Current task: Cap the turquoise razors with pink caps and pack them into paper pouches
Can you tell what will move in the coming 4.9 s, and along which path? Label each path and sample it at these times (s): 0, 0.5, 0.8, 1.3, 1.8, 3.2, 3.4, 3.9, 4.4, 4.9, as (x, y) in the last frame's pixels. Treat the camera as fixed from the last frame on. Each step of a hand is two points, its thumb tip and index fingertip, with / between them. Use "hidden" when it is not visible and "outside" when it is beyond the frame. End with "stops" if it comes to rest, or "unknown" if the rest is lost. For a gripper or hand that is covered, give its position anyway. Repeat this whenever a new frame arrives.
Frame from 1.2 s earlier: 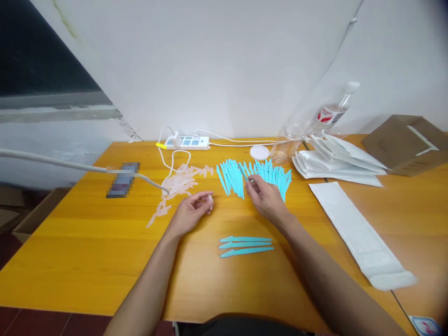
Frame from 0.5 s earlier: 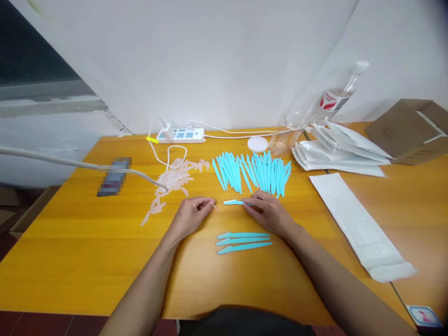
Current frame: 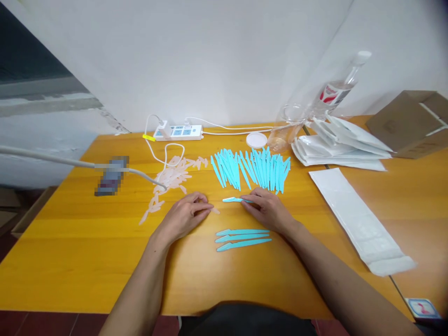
turquoise razor: (240, 200) (240, 201) (240, 202) (240, 217) (244, 240) stops
turquoise razor: (244, 173) (244, 173) (244, 173) (244, 173) (244, 173) (242, 203) (240, 206) (242, 224) (244, 234) (244, 234)
turquoise razor: hidden hidden hidden hidden hidden (248, 168) (248, 168) (248, 168) (247, 163) (246, 157)
translucent pink cap: (214, 210) (219, 202) (217, 201) (225, 216) hidden (221, 236) stops
translucent pink cap: hidden hidden hidden hidden hidden (216, 202) (225, 206) (223, 213) (222, 222) (220, 231)
left hand: (209, 209)/(215, 209) (216, 205)/(217, 207) (213, 204)/(215, 206) (220, 219)/(225, 221) (241, 253)/(252, 234) (215, 201)/(216, 205) (221, 206)/(222, 210) (231, 231)/(236, 214) (237, 258)/(249, 234) (180, 183)/(185, 180)
right hand: (245, 203)/(240, 200) (245, 205)/(239, 202) (244, 205)/(238, 202) (241, 219)/(238, 219) (255, 189)/(256, 193) (247, 206)/(243, 208) (245, 208)/(241, 209) (248, 206)/(249, 212) (247, 167)/(250, 167) (249, 163)/(250, 163)

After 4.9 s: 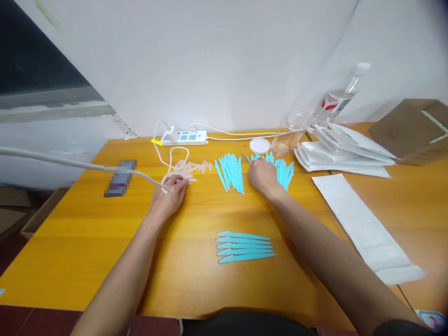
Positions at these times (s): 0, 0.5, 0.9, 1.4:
turquoise razor: (250, 161) (247, 194) (247, 209) (246, 207)
translucent pink cap: hidden hidden (205, 188) (227, 206)
left hand: (186, 186)/(190, 184) (191, 188)/(192, 189) (206, 191)/(206, 189) (225, 206)/(221, 202)
right hand: (253, 167)/(253, 168) (255, 196)/(255, 201) (251, 208)/(254, 214) (251, 208)/(253, 213)

